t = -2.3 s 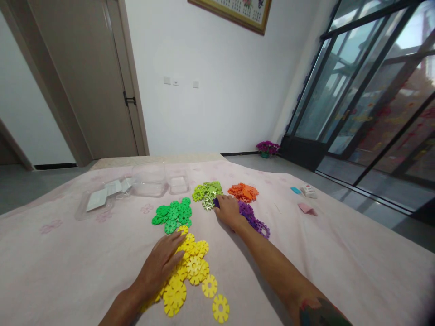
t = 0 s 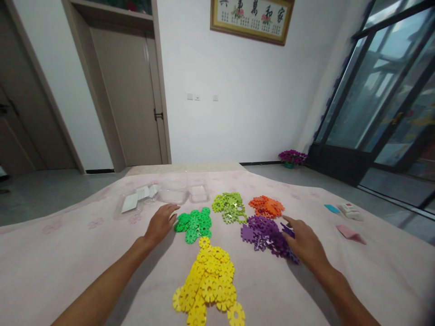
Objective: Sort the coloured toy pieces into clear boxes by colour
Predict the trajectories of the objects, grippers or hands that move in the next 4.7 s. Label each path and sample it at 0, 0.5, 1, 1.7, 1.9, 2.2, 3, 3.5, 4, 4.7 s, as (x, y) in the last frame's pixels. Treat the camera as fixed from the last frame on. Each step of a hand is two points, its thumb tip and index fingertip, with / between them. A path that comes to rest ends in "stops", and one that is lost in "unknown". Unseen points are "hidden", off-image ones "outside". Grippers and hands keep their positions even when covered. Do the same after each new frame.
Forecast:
dark blue toy piece: (288, 232) (296, 242) stops
bunch of yellow toy pieces: (209, 282) (209, 282) (209, 282) (209, 282) (209, 282) (209, 282) (197, 281) (201, 275) (196, 281) (203, 268)
clear plastic box: (173, 194) (175, 193) (166, 209) (137, 234) (123, 262) (134, 304) (140, 312) outside (127, 313) (140, 301)
clear plastic box: hidden hidden hidden hidden (147, 242) (137, 242) stops
left hand: (175, 215)/(180, 209) (174, 198)/(177, 199) (174, 218)/(171, 218) (151, 225)/(147, 227) (142, 278)/(134, 286) (152, 316)/(152, 321) outside/(149, 283) outside/(216, 314) (147, 315)/(177, 289) (126, 261)/(127, 252)
right hand: (288, 233)/(282, 218) (249, 233)/(241, 232) (201, 229)/(197, 208) (173, 246)/(172, 234) (180, 241)/(176, 222) (190, 248)/(186, 240) (204, 302)/(202, 260) (218, 261)/(213, 246) (202, 298)/(199, 259) (213, 248)/(210, 242)

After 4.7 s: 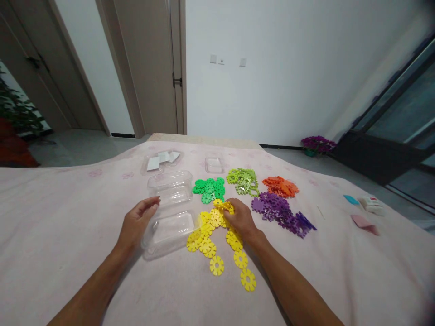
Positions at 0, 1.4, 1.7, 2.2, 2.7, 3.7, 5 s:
bunch of yellow toy pieces: (215, 225) (208, 232) (201, 235) (206, 237) (193, 228) (206, 244) (213, 243)
left hand: (159, 204)/(158, 199) (164, 202)/(163, 199) (161, 202)/(160, 199) (162, 203)/(163, 201) (165, 202)/(166, 202) (168, 214)/(167, 205) (213, 284)/(213, 236)
right hand: (227, 211)/(225, 206) (214, 228)/(215, 205) (193, 259)/(196, 220) (214, 224)/(208, 223) (192, 206)/(183, 202) (222, 253)/(220, 226) (212, 225)/(205, 219)

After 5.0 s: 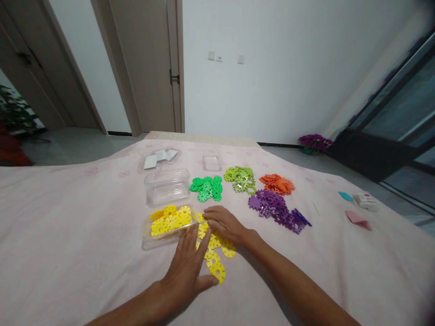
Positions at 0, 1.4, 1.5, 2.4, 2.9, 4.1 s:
bunch of yellow toy pieces: (209, 240) (207, 206) (206, 207) (165, 213) stops
left hand: (209, 279)/(210, 233) (205, 196)/(208, 191) (204, 197)/(207, 192) (165, 192)/(172, 189) (175, 227)/(184, 223) (153, 221)/(156, 214)
right hand: (209, 222)/(201, 216) (205, 203)/(205, 201) (204, 204)/(205, 202) (173, 206)/(169, 200) (189, 202)/(184, 198) (212, 207)/(208, 209)

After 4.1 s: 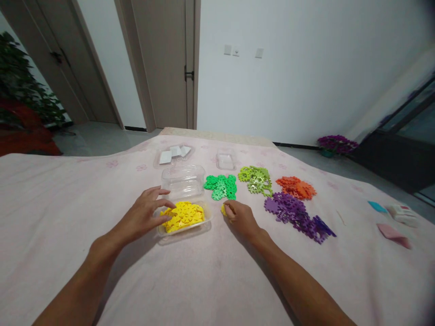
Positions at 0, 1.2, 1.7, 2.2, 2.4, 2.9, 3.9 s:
clear lid with printed label: (166, 157) (166, 157) (166, 157) (166, 157) (166, 157) (166, 157) (107, 138)
left hand: (170, 217)/(173, 210) (144, 194)/(138, 181) (165, 192)/(160, 181) (156, 188)/(158, 176) (156, 183)/(153, 169) (155, 169)/(156, 165) (98, 156)/(85, 142)
right hand: (228, 207)/(223, 209) (201, 188)/(196, 178) (200, 178)/(199, 177) (206, 182)/(203, 183) (198, 186)/(197, 188) (196, 191)/(196, 189) (222, 188)/(216, 186)

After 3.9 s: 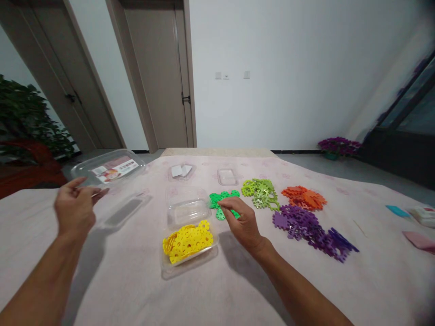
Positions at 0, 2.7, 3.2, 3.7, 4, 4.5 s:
bunch of yellow toy pieces: (188, 242) (189, 251) (190, 254) (198, 260) (217, 264) (229, 231)
clear plastic box: (189, 250) (192, 255) (192, 257) (201, 263) (213, 268) (230, 233)
clear lid with printed label: (110, 169) (190, 241) (190, 244) (198, 249) (215, 248) (230, 219)
left hand: (101, 187)/(90, 175) (174, 236)/(170, 223) (172, 235)/(169, 221) (179, 238)/(186, 231) (207, 247)/(215, 249) (223, 225)/(225, 217)
right hand: (224, 208)/(218, 207) (209, 224)/(207, 233) unknown

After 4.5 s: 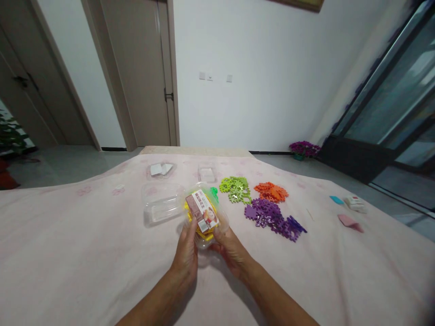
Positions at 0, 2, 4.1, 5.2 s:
bunch of yellow toy pieces: (202, 222) hidden (232, 172) (232, 172)
clear plastic box: (203, 224) hidden (233, 172) (233, 172)
clear plastic box: (164, 209) (170, 202) (177, 232) (178, 241)
clear lid with printed label: (202, 210) hidden (233, 167) (233, 167)
left hand: (196, 217)/(200, 210) (169, 215)/(177, 204) (168, 216)/(164, 208) (160, 233)/(158, 216)

